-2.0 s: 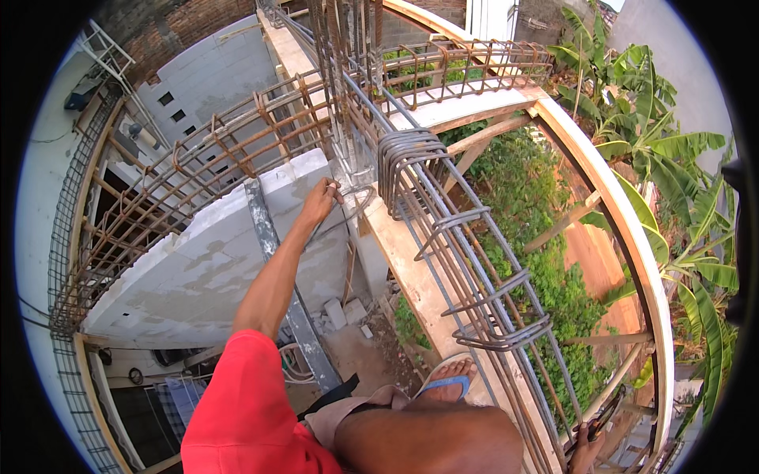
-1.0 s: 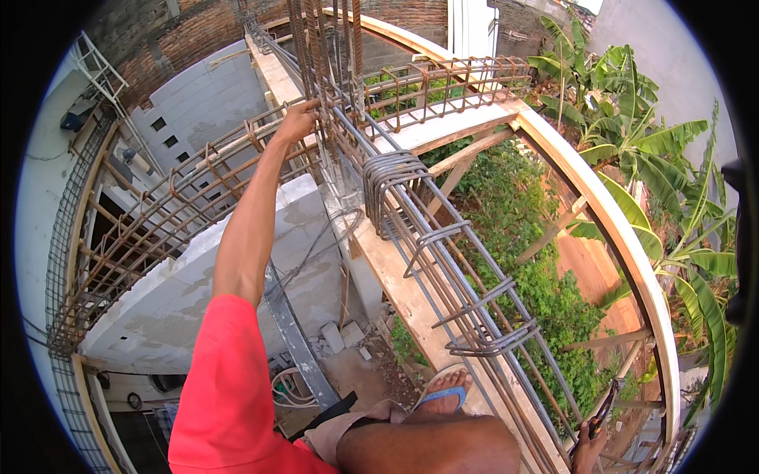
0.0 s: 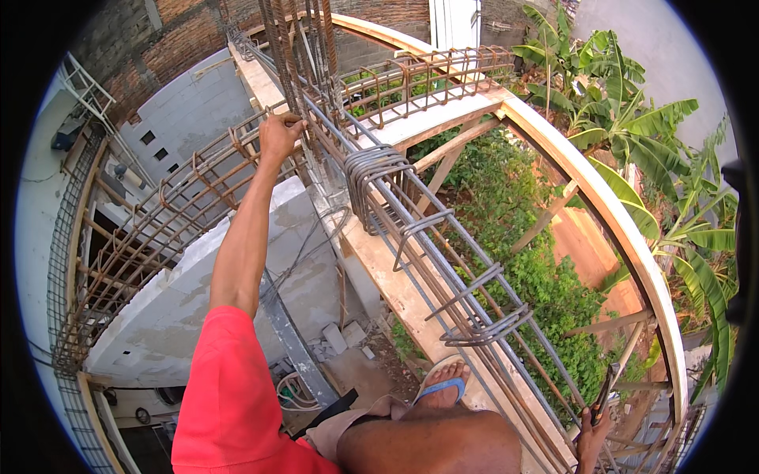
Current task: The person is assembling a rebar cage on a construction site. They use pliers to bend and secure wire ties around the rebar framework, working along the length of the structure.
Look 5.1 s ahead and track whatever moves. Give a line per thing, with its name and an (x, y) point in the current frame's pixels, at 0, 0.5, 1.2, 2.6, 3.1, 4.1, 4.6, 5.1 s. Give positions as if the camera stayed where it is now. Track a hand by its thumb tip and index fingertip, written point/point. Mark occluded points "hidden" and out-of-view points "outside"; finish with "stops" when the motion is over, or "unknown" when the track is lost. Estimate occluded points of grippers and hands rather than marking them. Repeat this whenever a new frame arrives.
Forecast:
pliers with dark and orange handles: (602, 395) (606, 393) (636, 418) (622, 406) (616, 415) (439, 431) (444, 356) (495, 422)
rectangular steel stirrup: (489, 329) (489, 329) (489, 329) hidden hidden (511, 354) (513, 352) (554, 419)
left hand: (305, 123)/(299, 120) (307, 120)/(303, 123) (382, 255)/(381, 247) (456, 313)/(529, 296) (455, 330)/(537, 310) (493, 369)/(554, 342) (495, 375)/(561, 343) (545, 439)/(602, 401)
right hand: (588, 409)/(593, 411) (588, 410)/(593, 412) (622, 424)/(613, 422) (607, 416)/(593, 419) (606, 419)/(595, 420) (427, 456)/(431, 443) (429, 362)/(429, 359) (478, 429)/(477, 429)

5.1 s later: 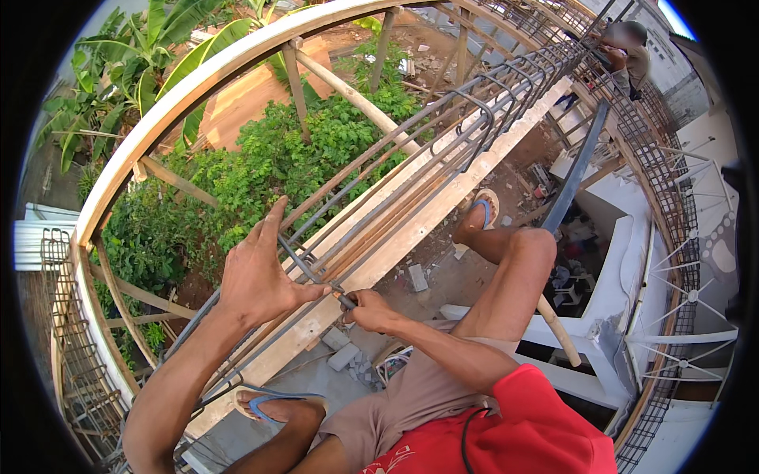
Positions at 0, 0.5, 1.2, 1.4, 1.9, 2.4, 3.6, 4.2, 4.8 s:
pliers with dark and orange handles: (340, 296) (382, 263) (374, 266) (387, 246) (394, 241) (399, 235) (363, 270) (377, 244) (401, 208)
rectangular steel stirrup: (305, 265) (371, 215) (370, 214) (374, 209) (378, 202) (385, 195) (406, 188) (413, 181) (433, 160)
left hand: (322, 291)/(278, 196) (378, 235)/(339, 160) (376, 228)/(340, 153) (378, 227)/(342, 153) (384, 213)/(345, 139) (391, 199)/(360, 140) (414, 194)/(396, 132) (418, 175)/(395, 128) (328, 129)/(307, 105)
right hand: (345, 320)/(350, 315) (384, 286)/(385, 278) (379, 290)/(389, 287) (391, 276)/(394, 274) (397, 270)/(403, 269) (405, 260)/(409, 262) (389, 275)/(406, 253) (401, 248)/(422, 237) (402, 235)/(424, 228)

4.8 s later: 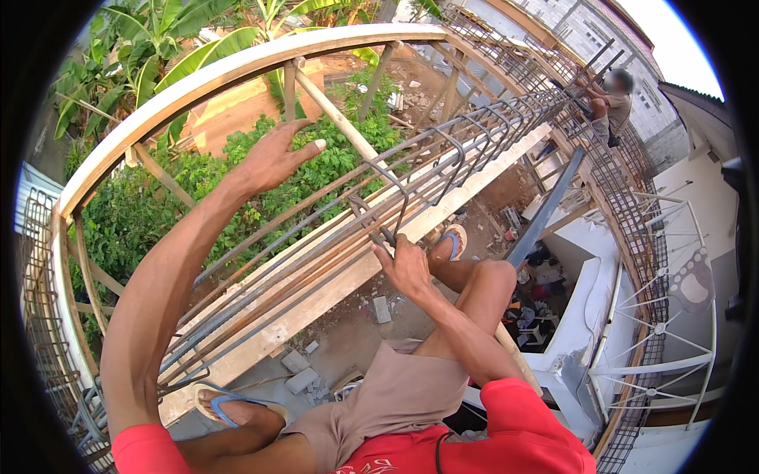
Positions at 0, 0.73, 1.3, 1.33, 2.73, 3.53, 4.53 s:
pliers with dark and orange handles: (375, 230) (379, 222) (377, 228) (387, 220) (398, 211) (368, 331) (299, 354)
pair of steel stirrups: hidden hidden hidden hidden hidden (171, 365) (329, 241)
left hand: (321, 147)/(305, 122) (272, 176)/(271, 164) (250, 187)/(252, 176) (248, 189)/(249, 178) (235, 206)/(234, 193) (178, 402)/(135, 320) (336, 259)/(308, 191)
right hand: (373, 254)/(394, 251) (384, 247)/(402, 237) (373, 250)/(392, 245) (377, 243)/(396, 242) (403, 229)/(420, 229) (390, 348)/(404, 340) (320, 377)/(329, 356)

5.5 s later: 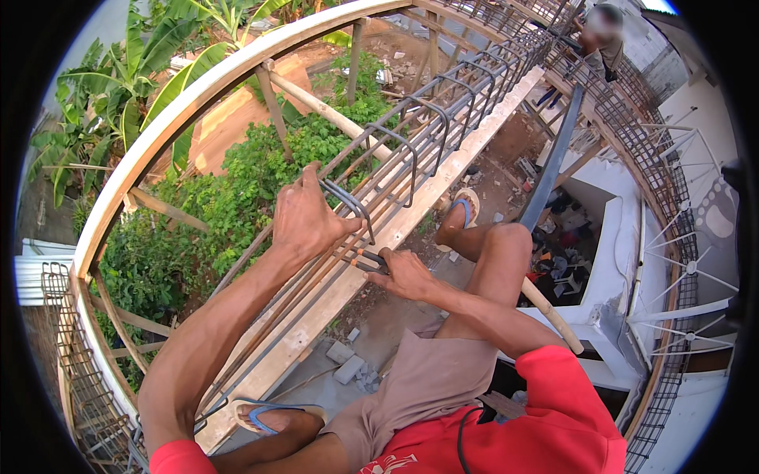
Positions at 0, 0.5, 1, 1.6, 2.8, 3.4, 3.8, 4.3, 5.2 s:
pliers with dark and orange handles: (359, 257) (357, 257) (372, 234) (356, 278) (400, 221) (405, 213) (431, 221) (438, 251) (291, 333)
pair of steel stirrups: (352, 209) (357, 201) (359, 194) (358, 193) stops
pair of steel stirrups: hidden hidden hidden hidden (163, 415) (169, 414) (200, 360) (276, 268) (279, 275)
left hand: (355, 225)/(311, 168) (359, 219)/(323, 154) (374, 208)/(327, 151) (353, 208)/(315, 156) (198, 443)/(143, 386) (196, 433)/(150, 382) (232, 386)/(187, 324) (300, 297)/(259, 233) (289, 290)/(251, 233)
right hand: (370, 273)/(389, 263) (372, 263)/(391, 251) (372, 258)/(391, 247) (371, 298)/(384, 279) (404, 218)/(410, 236) (413, 215)/(418, 229) (443, 230)/(451, 243) (454, 275)/(470, 277) (306, 363)/(319, 359)

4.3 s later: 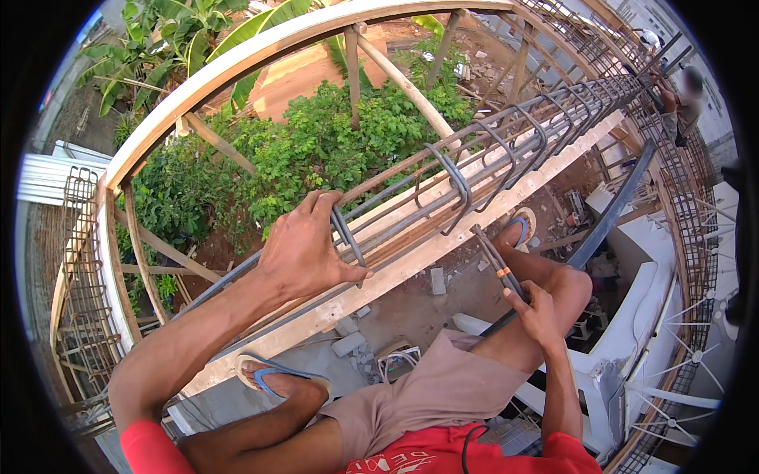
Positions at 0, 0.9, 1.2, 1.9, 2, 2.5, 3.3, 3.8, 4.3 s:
pliers with dark and orange handles: (498, 265) (329, 305) (356, 279) (374, 270) (377, 268) (375, 274) (401, 314) (368, 326) (369, 359)
pair of steel stirrups: (347, 239) (348, 247) (353, 242) (377, 229) (379, 229) (382, 227) (375, 215) stops
pair of steel stirrups: hidden hidden hidden hidden hidden hidden hidden (150, 370) (210, 328)
left hand: (361, 275)/(334, 196) (351, 265)/(326, 193) (351, 262)/(326, 176) (382, 248)/(353, 179) (385, 250)/(356, 181) (391, 248)/(358, 186) (210, 323)/(197, 232) (173, 393)/(138, 337) (235, 352)/(200, 289)
right hand: (507, 294)/(519, 300) (337, 340)/(348, 338) (346, 314)/(354, 316) (369, 299)/(377, 296) (372, 299)/(380, 296) (377, 295)/(384, 289) (428, 341)/(429, 332) (398, 354)/(403, 338) (391, 384)/(401, 362)

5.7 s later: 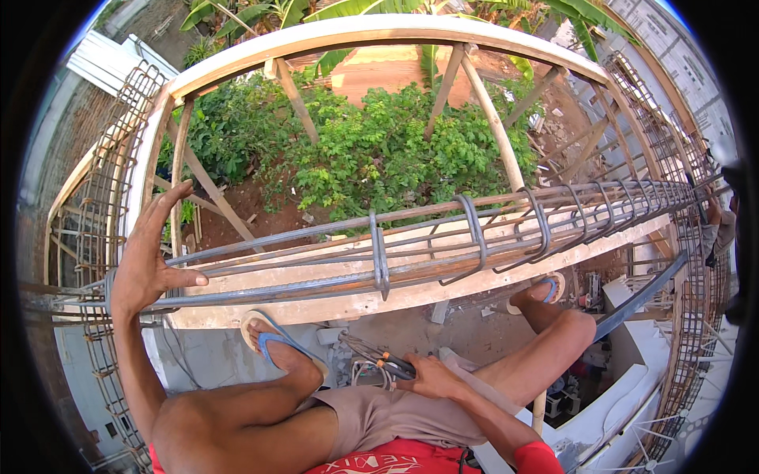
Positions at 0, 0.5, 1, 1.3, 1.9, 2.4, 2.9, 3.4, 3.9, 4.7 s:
rectangular steel stirrup: hidden hidden (152, 294) (231, 284) (285, 278) (285, 269) (285, 269) (285, 269) (285, 269) (302, 267)
rectangular steel stirrup: hidden hidden hidden hidden hidden hidden (129, 306) (147, 300) (235, 292) (220, 261)
left hand: (210, 297)/(185, 186) (138, 327)/(131, 261) (169, 318)/(154, 251) (251, 318)/(236, 237) (294, 306)/(284, 223) (206, 314)/(197, 212) (132, 328)/(122, 264) (158, 316)/(144, 255) (242, 312)/(228, 236) (306, 306)/(302, 227)
right hand: (395, 386)/(406, 366) (400, 385)/(413, 363) (402, 380)/(414, 357) (398, 381)/(412, 361) (395, 381)/(409, 361) (402, 380)/(416, 361) (405, 376)/(419, 354) (404, 375)/(418, 353) (404, 376)/(417, 356) (399, 378)/(411, 357)

